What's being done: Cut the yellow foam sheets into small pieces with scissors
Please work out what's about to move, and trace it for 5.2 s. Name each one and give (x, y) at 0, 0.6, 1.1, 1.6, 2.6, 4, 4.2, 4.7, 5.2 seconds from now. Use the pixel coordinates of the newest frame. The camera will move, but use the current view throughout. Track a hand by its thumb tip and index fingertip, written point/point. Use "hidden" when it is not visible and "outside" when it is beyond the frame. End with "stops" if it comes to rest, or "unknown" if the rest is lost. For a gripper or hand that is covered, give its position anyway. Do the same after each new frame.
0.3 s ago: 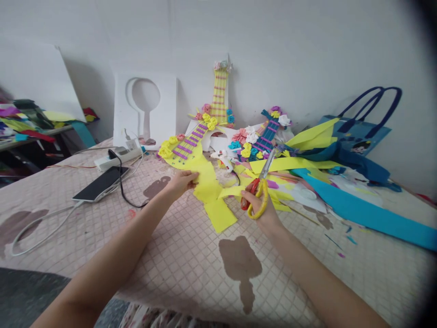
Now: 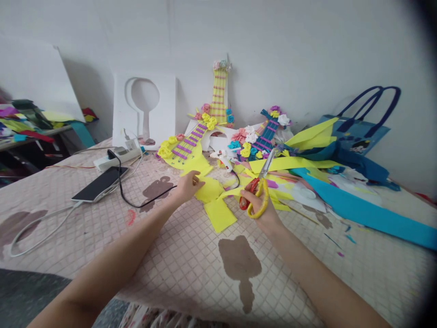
red and yellow scissors: (259, 185) (259, 185) (243, 191) (251, 189) (249, 190) (227, 209) stops
yellow foam rectangle: (233, 192) (222, 186) (225, 217) (224, 197) (217, 185) (203, 171) stops
small yellow foam piece: (220, 215) (220, 215) (220, 215) (224, 199) (217, 186) (203, 172) stops
left hand: (206, 184)/(201, 176) (218, 189)/(215, 191) (224, 205)/(217, 210) (222, 197)/(221, 193) (215, 187)/(216, 186) (204, 175)/(204, 170) stops
right hand: (242, 190)/(248, 191) (241, 189)/(243, 192) (230, 202)/(233, 202) (237, 191)/(240, 197) (240, 190)/(239, 196) (232, 199)/(217, 220) (233, 198)/(217, 220) (234, 197)/(220, 218) (234, 198)/(224, 220)

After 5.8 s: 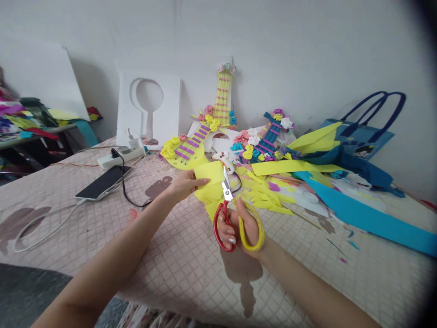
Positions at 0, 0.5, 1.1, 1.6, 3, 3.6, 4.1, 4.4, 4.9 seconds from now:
red and yellow scissors: (231, 208) (231, 209) (232, 207) (233, 207) (259, 188) (260, 188) (256, 189) (243, 194) (246, 192)
yellow foam rectangle: (209, 174) (208, 173) (211, 176) (212, 178) (231, 192) (230, 193) (226, 200) (228, 221) (225, 213)
small yellow foam piece: (209, 175) (208, 174) (211, 177) (212, 179) (200, 169) stops
small yellow foam piece: (212, 210) (212, 210) (212, 210) (212, 210) (212, 210) (212, 210) (212, 210) (212, 210) (225, 216)
left hand: (210, 182)/(213, 175) (208, 180)/(211, 174) (211, 185)/(214, 178) (211, 187)/(216, 180) (206, 176)/(204, 178) (214, 180)/(212, 181) (222, 196)/(222, 191) (226, 213)/(226, 206) (225, 202)/(223, 202)
right hand: (238, 198)/(225, 220) (238, 199)/(225, 222) (241, 199)/(226, 220) (242, 197)/(226, 219) (242, 194)/(249, 192) (242, 193)/(250, 192) (243, 190)/(243, 198) (231, 203)/(235, 203) (235, 197)/(238, 201)

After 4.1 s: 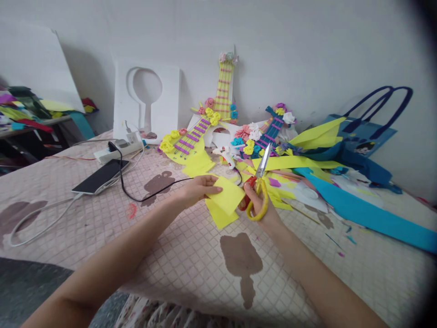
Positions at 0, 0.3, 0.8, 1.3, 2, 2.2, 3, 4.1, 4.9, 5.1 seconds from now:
red and yellow scissors: (258, 184) (244, 190) (248, 188) (253, 185) (260, 184) (260, 186) (231, 206) stops
yellow foam rectangle: (227, 195) (229, 216) (227, 209) (226, 203) (231, 194) (230, 194) (203, 165) (207, 169) stops
small yellow foam piece: (222, 215) (222, 215) (226, 211) (226, 206) (232, 194) (231, 195) (203, 166) (207, 170) stops
left hand: (223, 191)/(223, 186) (227, 208)/(227, 201) (226, 197)/(224, 197) (228, 198)/(226, 195) (229, 191)/(229, 190) (228, 191)/(231, 190) (202, 164)/(202, 163) (209, 175)/(213, 169) stops
right hand: (245, 185)/(244, 193) (233, 198)/(236, 198) (236, 192)/(239, 197) (238, 192)/(244, 193) (243, 188)/(250, 189) (242, 189)/(249, 190) (238, 197)/(221, 220) stops

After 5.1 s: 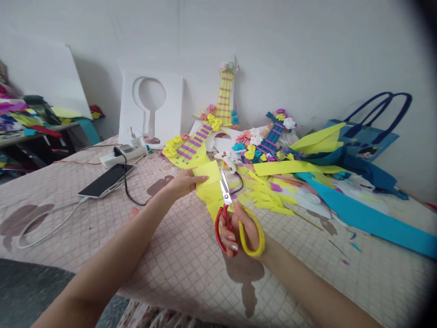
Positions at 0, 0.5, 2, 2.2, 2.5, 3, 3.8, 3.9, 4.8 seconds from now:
red and yellow scissors: (231, 211) (233, 210) (234, 208) (234, 208) (245, 197) (257, 190) (254, 189) (251, 189) (240, 196)
yellow foam rectangle: (207, 174) (209, 177) hidden (213, 184) (205, 173) (202, 168) stops
small yellow foam piece: (207, 175) (209, 178) hidden (213, 185) (205, 174) hidden hidden hidden hidden
yellow foam square: (214, 210) (214, 210) (214, 210) (214, 210) (214, 210) (214, 210) (225, 213) (224, 214) (217, 224)
right hand: (237, 201)/(224, 224) (237, 200)/(225, 223) (240, 199)/(227, 221) (240, 198)/(228, 220) (252, 188)/(239, 208) (260, 180)/(250, 197) (240, 193)/(247, 198) (238, 196)/(245, 198) (233, 206)/(236, 202)

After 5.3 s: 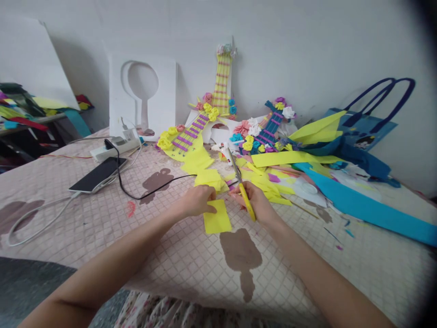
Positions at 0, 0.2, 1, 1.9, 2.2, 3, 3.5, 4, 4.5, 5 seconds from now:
red and yellow scissors: (242, 186) (242, 186) (239, 188) (250, 182) (257, 181) (255, 183) (255, 184) (248, 189) (229, 206) (229, 203)
yellow foam square: (217, 217) (218, 217) (221, 217) (229, 196) (234, 187) (233, 187) (231, 187) (209, 167) (200, 162) (201, 162)
left hand: (215, 212)/(213, 203) (217, 210)/(213, 203) (228, 205)/(226, 197) (223, 187)/(223, 186) (219, 181)/(223, 180) (223, 184)/(229, 185) (218, 173)/(231, 182) (210, 172)/(211, 169) (202, 165)/(199, 162) (203, 165)/(200, 163)
right hand: (231, 194)/(237, 193) (231, 195)/(237, 192) (230, 200)/(235, 197) (238, 190)/(243, 189) (243, 186)/(248, 185) (242, 186)/(249, 187) (242, 187)/(248, 188) (249, 183)/(234, 194) (233, 196)/(218, 217) (235, 194)/(220, 215)

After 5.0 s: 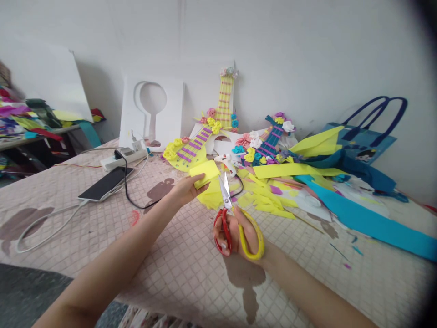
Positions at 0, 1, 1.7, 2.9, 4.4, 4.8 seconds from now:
yellow foam square: (204, 173) (207, 174) (209, 175) (208, 175) (212, 178) (215, 182)
left hand: (206, 176)/(204, 174) (210, 178)/(209, 175) (211, 182)/(211, 177) (209, 182)/(210, 177) (210, 180)/(213, 180) (212, 184)/(216, 183)
right hand: (237, 205)/(223, 226) (237, 204)/(223, 224) (240, 202)/(227, 225) (240, 203)/(230, 227) (242, 201)/(230, 224) (245, 200)/(228, 222)

